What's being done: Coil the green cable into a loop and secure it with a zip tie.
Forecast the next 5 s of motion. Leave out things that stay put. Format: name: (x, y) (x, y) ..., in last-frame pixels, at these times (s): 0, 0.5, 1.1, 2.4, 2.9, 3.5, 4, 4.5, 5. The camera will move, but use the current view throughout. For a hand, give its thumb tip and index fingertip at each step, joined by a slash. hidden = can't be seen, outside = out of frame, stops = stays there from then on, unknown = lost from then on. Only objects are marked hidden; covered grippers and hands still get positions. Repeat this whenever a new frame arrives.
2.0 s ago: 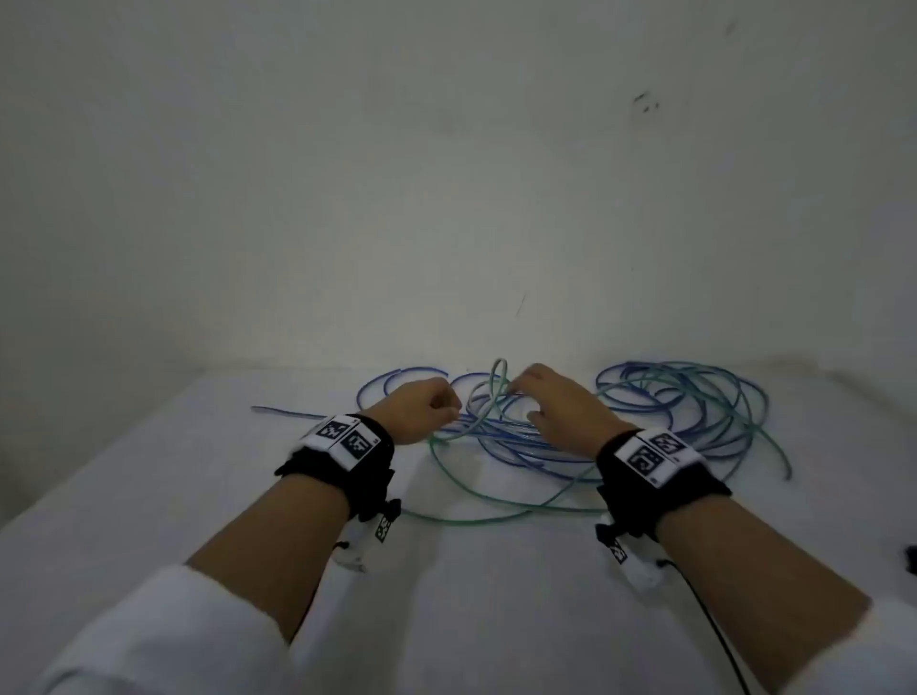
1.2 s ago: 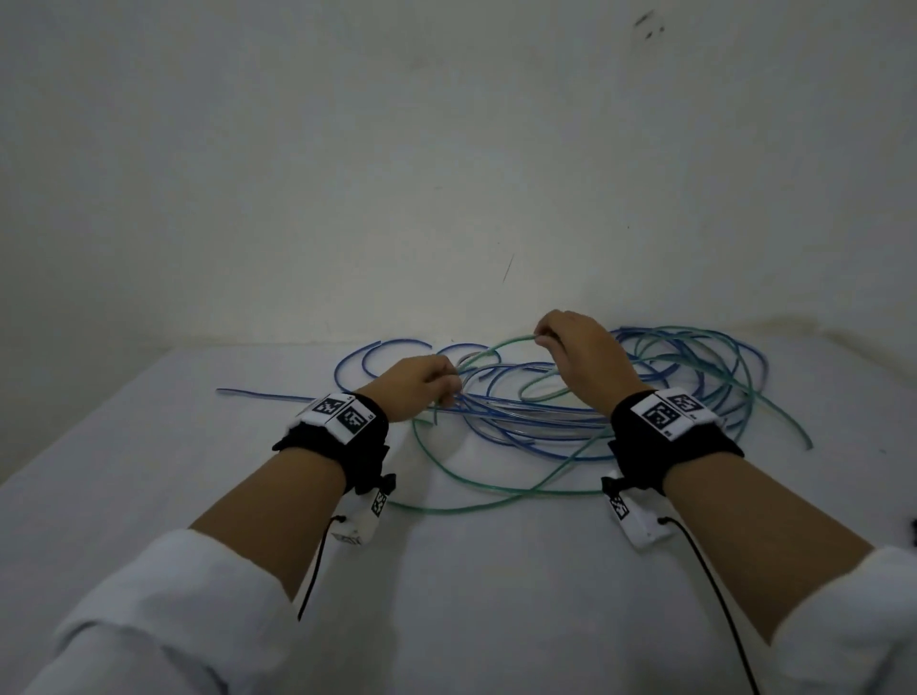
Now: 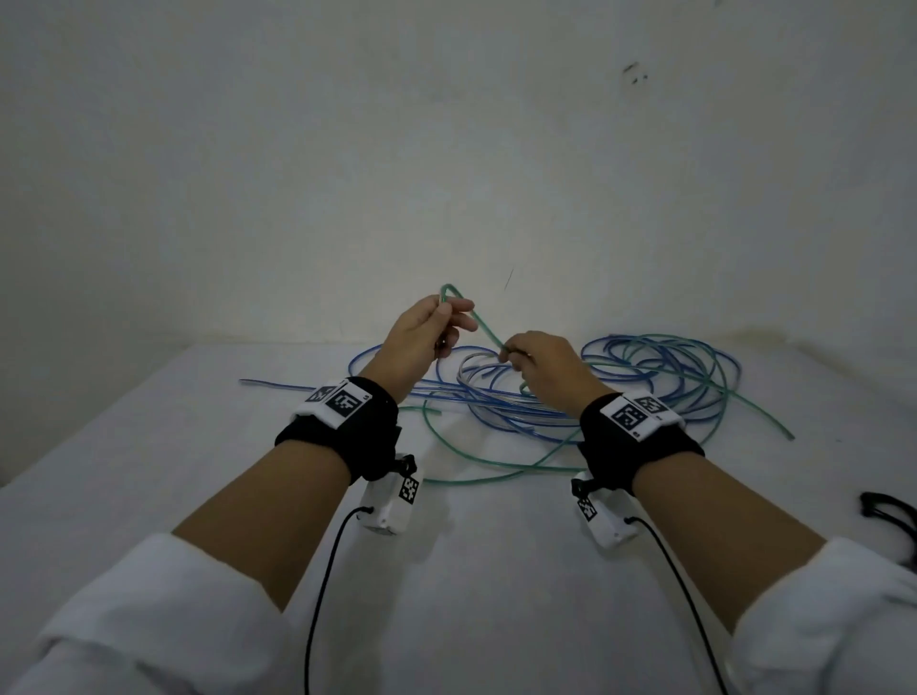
green cable: (473, 315) (468, 348) (463, 367) (460, 333) (438, 332) (453, 355) (471, 373) (460, 340) (423, 330)
left hand: (444, 304)/(469, 309) (459, 329)/(469, 337) (459, 354)/(458, 379) (426, 329)/(437, 344) (408, 313)/(420, 311) (445, 357)/(458, 369) (460, 362)/(464, 390) (441, 335)/(450, 353) (427, 326)/(430, 321)
right hand: (517, 353)/(505, 361) (500, 360)/(494, 357) (485, 365)/(480, 368) (518, 364)/(515, 363) (511, 388)/(504, 390) (503, 362)/(501, 361) (486, 371)/(494, 380) (521, 371)/(511, 375) (505, 392)/(498, 397)

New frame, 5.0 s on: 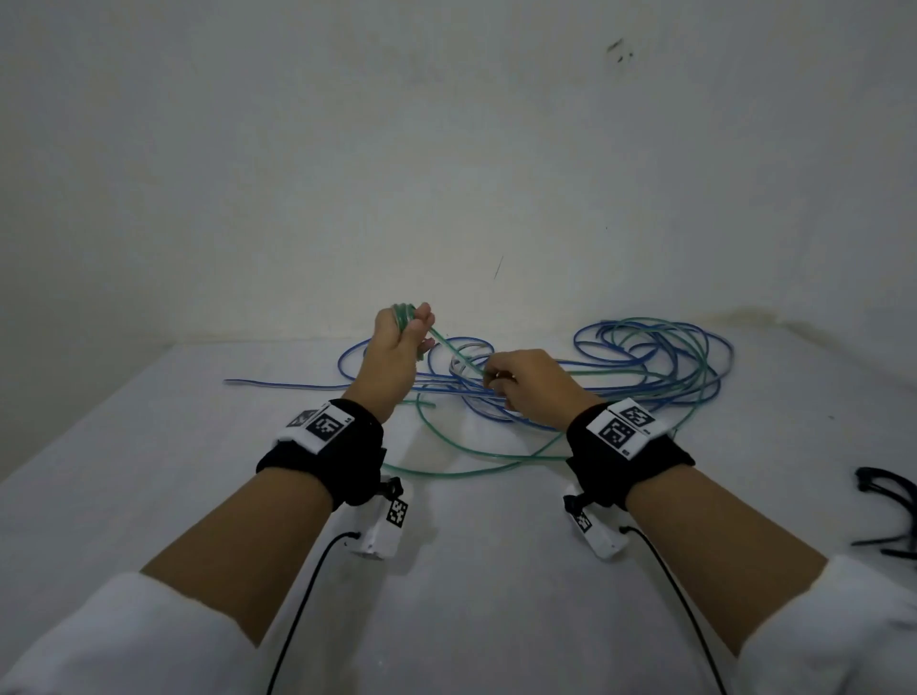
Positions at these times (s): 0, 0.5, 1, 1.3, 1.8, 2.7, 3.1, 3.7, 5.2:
green cable: (411, 321) (441, 348) (455, 361) (456, 363) (426, 325) (456, 344) (461, 348) (456, 352) (469, 338)
left hand: (414, 317)/(418, 312) (442, 355)/(444, 364) (449, 356)/(447, 378) (448, 358)/(451, 375) (405, 307)/(419, 322) (456, 350)/(459, 362) (455, 348)/(458, 365) (440, 334)/(441, 350) (462, 334)/(475, 338)
right hand: (498, 382)/(490, 387) (486, 357)/(485, 355) (467, 363)/(479, 361) (467, 362)/(474, 362) (528, 354)/(522, 354) (475, 357)/(476, 359) (481, 351)/(481, 343) (493, 352)/(500, 342) (472, 367)/(481, 381)

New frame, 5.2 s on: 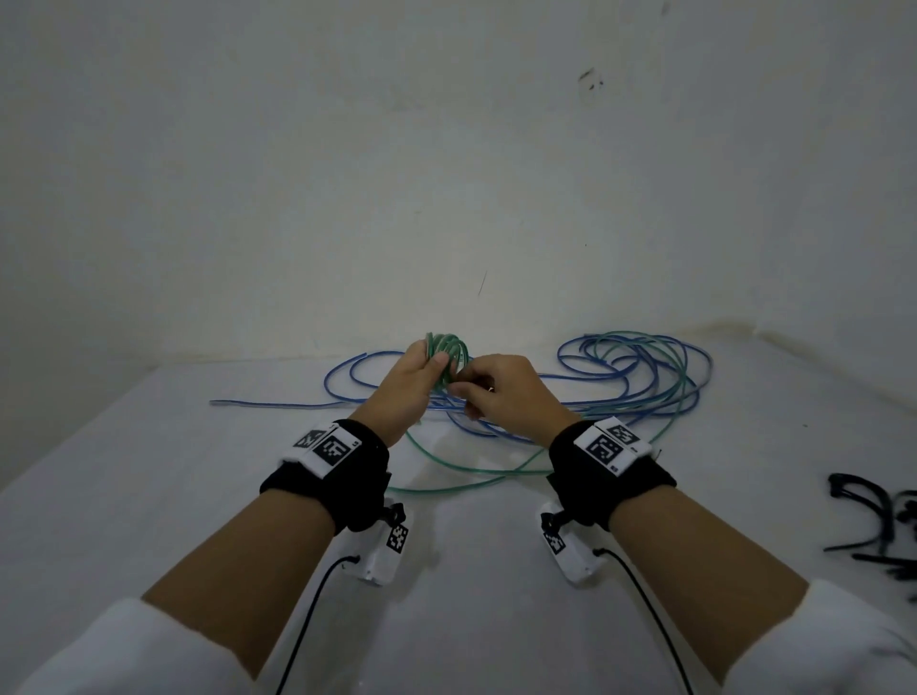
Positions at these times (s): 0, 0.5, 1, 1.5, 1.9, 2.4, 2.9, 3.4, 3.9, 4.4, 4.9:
green cable: (450, 355) (464, 388) (480, 402) (518, 394) (632, 402) (772, 439) (753, 437) (686, 412) (529, 386) (445, 385) (436, 401)
black zip tie: hidden hidden hidden hidden hidden hidden hidden (775, 407) (577, 336) (472, 342) (454, 336)
left hand: (443, 351)/(455, 355) (464, 364)/(468, 375) (478, 363)/(472, 358) (515, 372)/(513, 382) (626, 374)/(619, 394) (769, 411)/(753, 431) (747, 405)/(735, 427) (678, 385)/(668, 407) (518, 361)/(516, 376) (436, 361)/(434, 377) (432, 358)/(428, 384)
right hand: (453, 384)/(462, 398) (470, 364)/(458, 350) (488, 376)/(481, 368) (524, 367)/(517, 365) (639, 365)/(627, 372) (892, 477)/(883, 473) (858, 499)/(895, 507) (787, 419)/(788, 419) (571, 377)/(566, 388) (465, 373)/(462, 373) (441, 366)/(433, 370)

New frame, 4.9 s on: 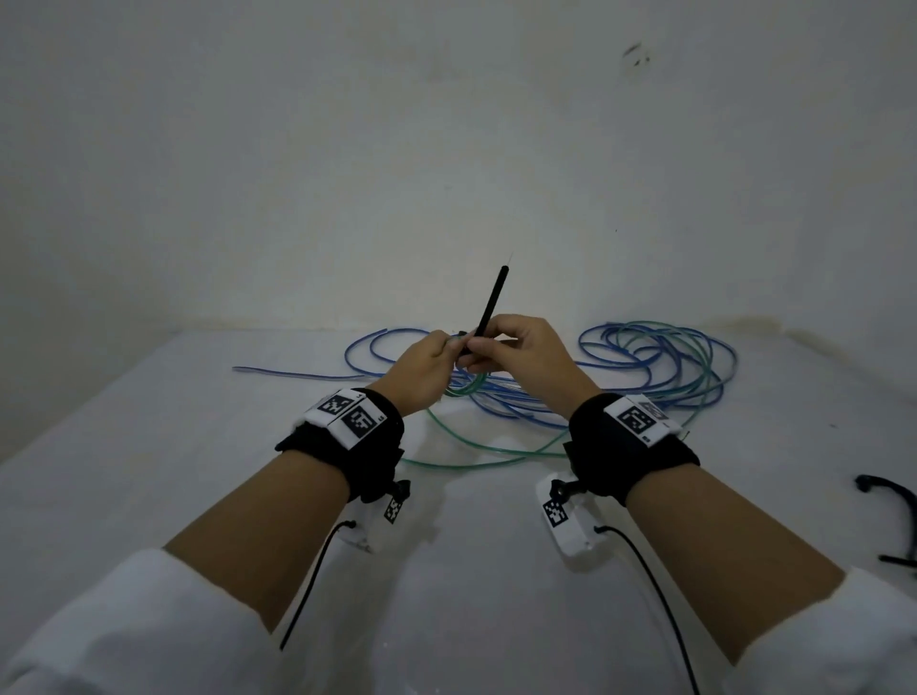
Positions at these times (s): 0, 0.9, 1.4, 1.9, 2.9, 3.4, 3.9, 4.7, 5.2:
green cable: (464, 377) (477, 381) (460, 365) (462, 369) (471, 384) (469, 399) (477, 409) (305, 362) (146, 390)
black zip tie: (487, 312) (491, 308) (476, 333) (471, 345) (484, 360) (490, 356) (498, 360) (280, 316) (150, 338)
left hand: (463, 333)/(457, 360) (470, 335)/(466, 350) (451, 330)/(445, 339) (453, 332)/(447, 344) (469, 356)/(466, 364) (473, 365)/(481, 371) (486, 380)/(488, 383) (293, 325)/(308, 326) (139, 375)/(139, 374)
right hand: (473, 342)/(465, 345) (489, 324)/(483, 326) (479, 329)/(480, 334) (478, 339)/(475, 349) (480, 341)/(483, 339) (506, 326)/(506, 325) (505, 340)/(502, 339) (304, 326)/(311, 348) (160, 372)/(169, 377)

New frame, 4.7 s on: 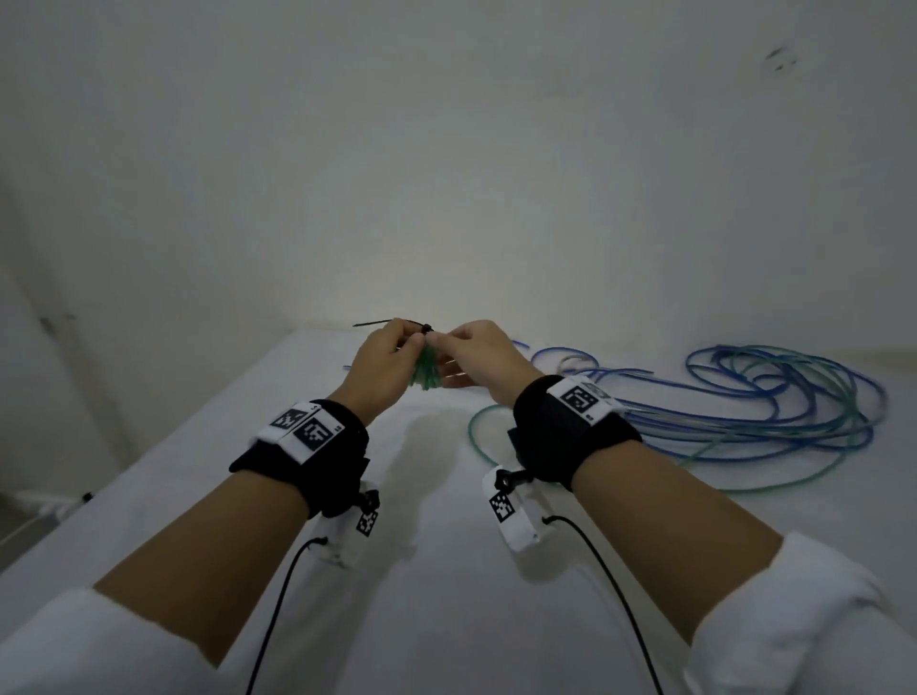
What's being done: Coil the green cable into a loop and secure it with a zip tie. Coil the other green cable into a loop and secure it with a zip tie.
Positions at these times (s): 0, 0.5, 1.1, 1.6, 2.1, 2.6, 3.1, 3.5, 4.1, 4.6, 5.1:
green cable: (426, 368) (280, 382) (269, 411) stops
green cable: (480, 447) (480, 447) (480, 447) (480, 447) (640, 471) (687, 359) (690, 345) (666, 330) (652, 367) (663, 376) (664, 358)
black zip tie: (404, 322) (283, 336) (285, 378) stops
left hand: (417, 332)/(428, 334) (274, 369)/(273, 368) (262, 394)/(247, 401) (443, 352)/(437, 345) (531, 470)/(527, 459) (530, 371)/(525, 388) (520, 382)/(530, 391) (539, 336)/(552, 339) (573, 346)/(587, 354) (565, 361)/(572, 392) (558, 335)/(574, 352)
right hand: (427, 334)/(431, 355) (292, 367)/(300, 373) (305, 389)/(304, 395) (478, 391)/(478, 392) (602, 473)/(598, 470) (652, 375)/(652, 370) (717, 336)/(706, 333) (671, 365)/(663, 370) (614, 398)/(613, 387) (618, 361)/(608, 368) (620, 363)/(618, 369)

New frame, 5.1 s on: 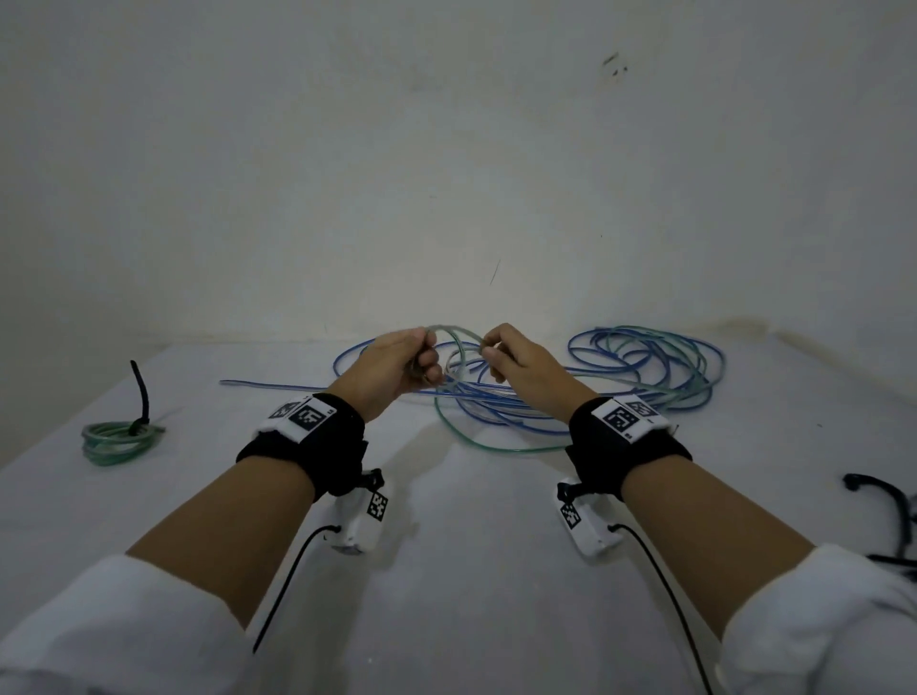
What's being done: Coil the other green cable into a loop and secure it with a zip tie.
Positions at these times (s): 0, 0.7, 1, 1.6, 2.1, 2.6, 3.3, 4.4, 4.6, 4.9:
green cable: (453, 341) (432, 334) (428, 322) (450, 357) (464, 359) (463, 368) (457, 381) (443, 331) (451, 355) (451, 358)
left hand: (423, 328)/(437, 344) (408, 306)/(423, 311) (427, 320)/(432, 323) (446, 360)/(446, 371) (458, 365)/(461, 384) (452, 376)/(460, 386) (446, 362)/(455, 378) (437, 344)/(443, 342) (438, 360)/(440, 368) (442, 362)/(446, 371)
right hand: (486, 351)/(486, 357) (488, 377)/(479, 376) (482, 379)/(471, 382) (490, 370)/(481, 374) (469, 373)/(480, 384) (485, 365)/(477, 367) (477, 362)/(481, 358) (510, 371)/(489, 371) (491, 358)/(481, 353) (497, 367)/(487, 368)

